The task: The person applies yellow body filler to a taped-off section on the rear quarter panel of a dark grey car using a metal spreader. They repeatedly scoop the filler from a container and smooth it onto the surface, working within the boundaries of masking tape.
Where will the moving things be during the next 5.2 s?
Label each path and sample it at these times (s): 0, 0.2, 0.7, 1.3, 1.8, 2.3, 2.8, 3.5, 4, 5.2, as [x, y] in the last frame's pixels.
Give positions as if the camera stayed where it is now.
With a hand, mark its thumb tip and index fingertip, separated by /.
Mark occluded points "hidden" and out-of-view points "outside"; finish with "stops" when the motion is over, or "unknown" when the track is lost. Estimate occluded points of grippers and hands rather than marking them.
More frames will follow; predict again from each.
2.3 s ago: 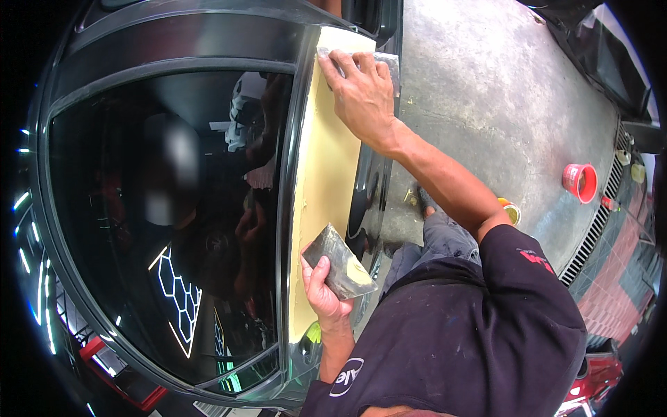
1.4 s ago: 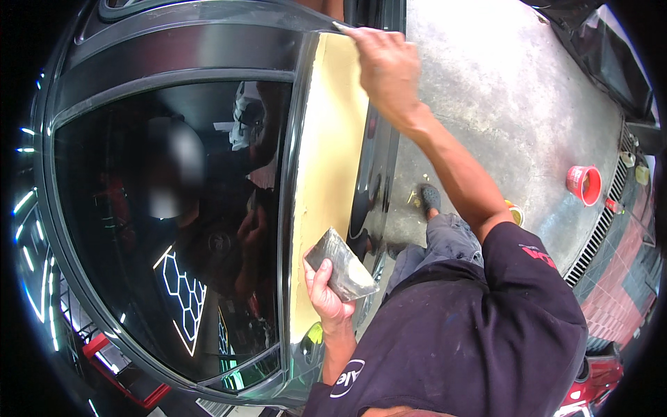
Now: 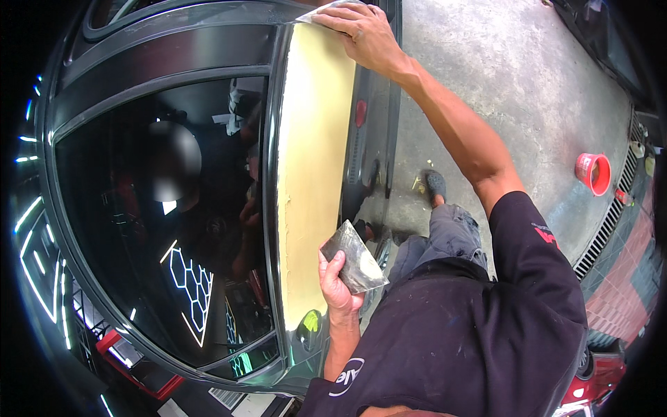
metal filler spreader: [325, 14] [321, 20] [330, 50] [335, 95] [339, 129] [333, 170] [335, 200] [325, 259] [321, 285] [426, 288]
metal filler spreader: [354, 260] [356, 260] [355, 261] [352, 273] [348, 288] [337, 312] [331, 326] [318, 346] [315, 355] [332, 355]
left hand: [342, 254]/[334, 231] [344, 253]/[336, 231] [343, 255]/[335, 232] [339, 269]/[330, 245] [336, 285]/[327, 264] [325, 310]/[318, 290] [319, 326]/[311, 306] [306, 347]/[300, 330] [302, 355]/[293, 340] [319, 351]/[316, 338]
right hand: [333, 29]/[313, 21] [329, 35]/[311, 28] [334, 71]/[309, 66] [333, 118]/[309, 114] [338, 156]/[314, 152] [338, 192]/[310, 193] [339, 220]/[313, 222] [333, 272]/[307, 276] [331, 297]/[305, 300] [433, 297]/[424, 288]

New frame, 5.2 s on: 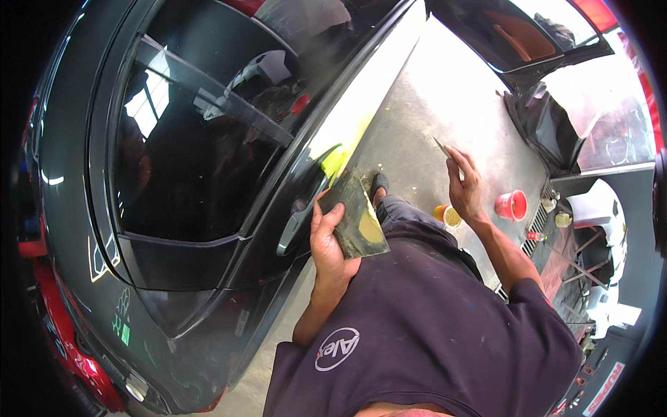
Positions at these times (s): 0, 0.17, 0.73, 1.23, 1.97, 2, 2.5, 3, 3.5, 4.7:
metal filler spreader: [446, 151] [444, 139] [420, 54] [401, 32] [369, 86] [368, 88] [345, 131] [386, 170] [441, 263] outside
metal filler spreader: [354, 217] [350, 212] [350, 168] [366, 149] [369, 160] [368, 162] [340, 211] [343, 242] [387, 281] outside
left hand: [339, 205]/[340, 183] [332, 204]/[333, 183] [339, 156]/[336, 145] [355, 134]/[347, 131] [358, 147]/[349, 139] [357, 149]/[347, 141] [328, 201]/[323, 186] [335, 233]/[332, 217] [381, 277]/[381, 250] outside
right hand: [449, 166]/[445, 150] [448, 147]/[445, 134] [422, 64]/[420, 57] [403, 41]/[403, 29] [371, 104]/[362, 81] [370, 105]/[361, 83] [346, 152]/[338, 128] [392, 163]/[394, 154] [440, 257]/[442, 248] outside

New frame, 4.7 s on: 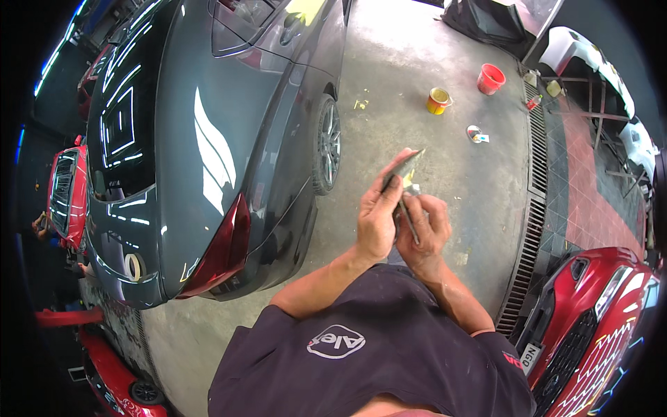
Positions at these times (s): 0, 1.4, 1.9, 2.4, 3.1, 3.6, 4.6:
metal filler spreader: [410, 214] outside outside outside outside [346, 402] [405, 333]
metal filler spreader: [402, 170] [361, 405] [264, 414] [235, 411] outside [305, 413] [376, 329]
left hand: [394, 179]/[405, 154] [347, 402]/[350, 391] [256, 412]/[254, 404] [225, 408]/[219, 398] outside [301, 409]/[309, 398] [375, 320]/[380, 307]
right hand: [403, 212]/[406, 194] outside outside outside outside [345, 399]/[358, 391] [388, 357]/[388, 349]

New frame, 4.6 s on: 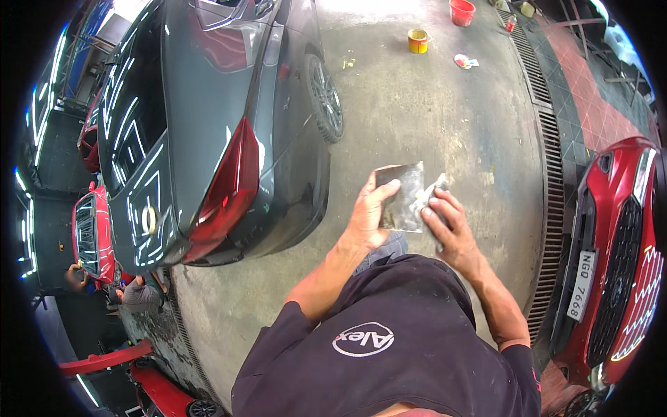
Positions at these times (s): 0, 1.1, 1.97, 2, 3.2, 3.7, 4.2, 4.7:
metal filler spreader: [435, 194] [319, 14] outside outside outside outside outside [271, 1]
metal filler spreader: [400, 196] [269, 41] [283, 39] stops
left hand: [395, 182]/[397, 169] [259, 38]/[255, 39] [277, 38]/[273, 42] stops
right hand: [427, 238]/[420, 214] [320, 12]/[317, 17] outside outside [277, 0]/outside stops

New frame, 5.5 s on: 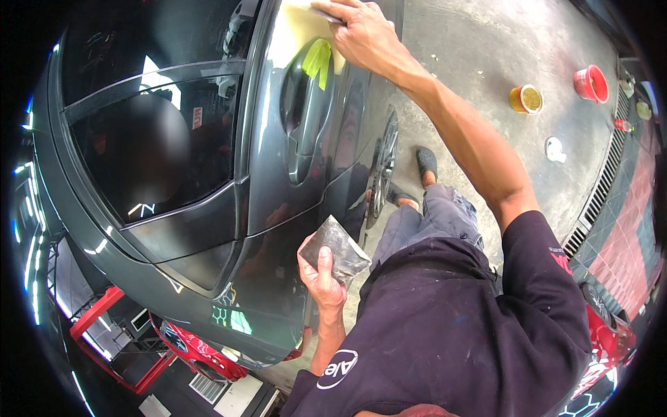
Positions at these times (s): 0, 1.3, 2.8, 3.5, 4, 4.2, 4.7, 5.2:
metal filler spreader: [328, 15] [307, 74] [327, 26] [313, 67] [366, 68] [394, 209] [449, 273] [400, 336]
metal filler spreader: [335, 251] [334, 247] hidden [334, 247] [350, 229] [372, 203] [357, 289] [374, 322]
right hand: [333, 27]/[316, 8] [342, 87]/[300, 61] [348, 36]/[324, 14] [338, 76]/[302, 57] [380, 90]/[344, 68] [410, 241]/[386, 249] [458, 286]/[441, 275] [401, 330]/[391, 327]

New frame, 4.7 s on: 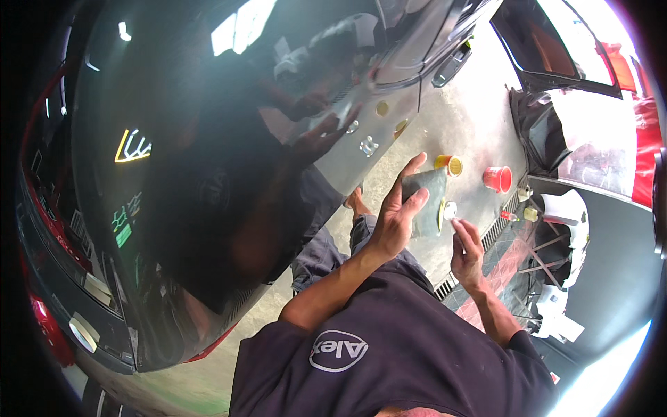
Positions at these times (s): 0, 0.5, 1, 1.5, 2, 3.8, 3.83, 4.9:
metal filler spreader: [455, 224] [427, 280] [438, 306] [387, 355] [353, 366] outside outside outside
metal filler spreader: [424, 202] [449, 234] [410, 330] [374, 367] [339, 373] outside outside outside
left hand: [422, 190]/[423, 157] [441, 242]/[457, 217] [415, 326]/[426, 317] [387, 361]/[390, 352] [351, 372]/[356, 365] outside outside outside
right hand: [457, 240]/[453, 223] [421, 277]/[427, 264] [452, 308]/[451, 300] [404, 348]/[401, 342] [343, 375]/[346, 370] outside outside outside

